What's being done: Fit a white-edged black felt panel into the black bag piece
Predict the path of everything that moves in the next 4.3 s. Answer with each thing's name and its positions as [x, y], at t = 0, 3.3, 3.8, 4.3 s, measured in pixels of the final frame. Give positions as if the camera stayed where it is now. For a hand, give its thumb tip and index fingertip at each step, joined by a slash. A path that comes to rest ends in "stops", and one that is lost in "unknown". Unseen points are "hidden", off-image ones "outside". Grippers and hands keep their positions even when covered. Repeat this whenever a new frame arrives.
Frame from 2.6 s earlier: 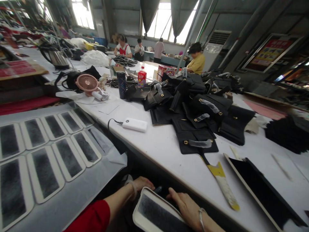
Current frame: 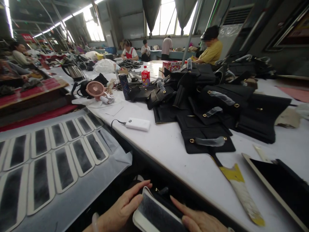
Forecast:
white-edged black felt panel: [157, 215] outside [174, 231] outside
black bag piece: [167, 200] [163, 199] [163, 199] outside
left hand: [143, 194]/[149, 182] outside outside outside

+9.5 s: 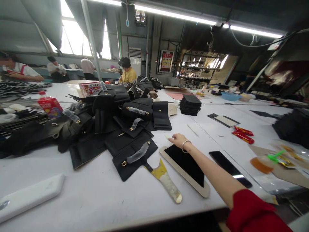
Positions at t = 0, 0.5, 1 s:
small cream flat stick: [170, 139] [166, 141] [161, 142]

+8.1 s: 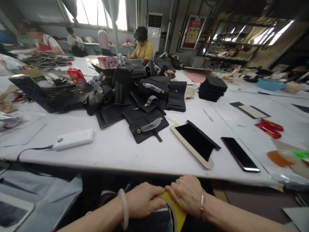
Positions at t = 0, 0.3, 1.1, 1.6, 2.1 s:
white-edged black felt panel: [157, 220] [155, 223] [100, 231] outside outside
black bag piece: hidden hidden [112, 207] outside outside
yellow forked tool with taped handle: [179, 206] [178, 209] [135, 194] [99, 203] [95, 203]
left hand: [166, 204]/[167, 205] [167, 205]/[167, 203] [73, 222]/[94, 206] [69, 231]/[88, 207] outside/[73, 209]
right hand: [168, 186]/[176, 195] [169, 188]/[175, 198] [128, 182]/[138, 187] [84, 194]/[101, 191] [77, 206]/[94, 194]

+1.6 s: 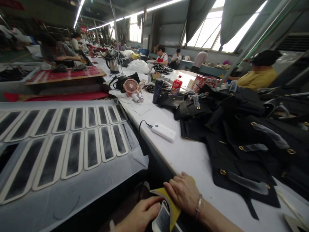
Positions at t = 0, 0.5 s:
left hand: [164, 205]/[169, 198] [157, 206]/[151, 182]
right hand: [166, 182]/[171, 192] [159, 185]/[166, 189]

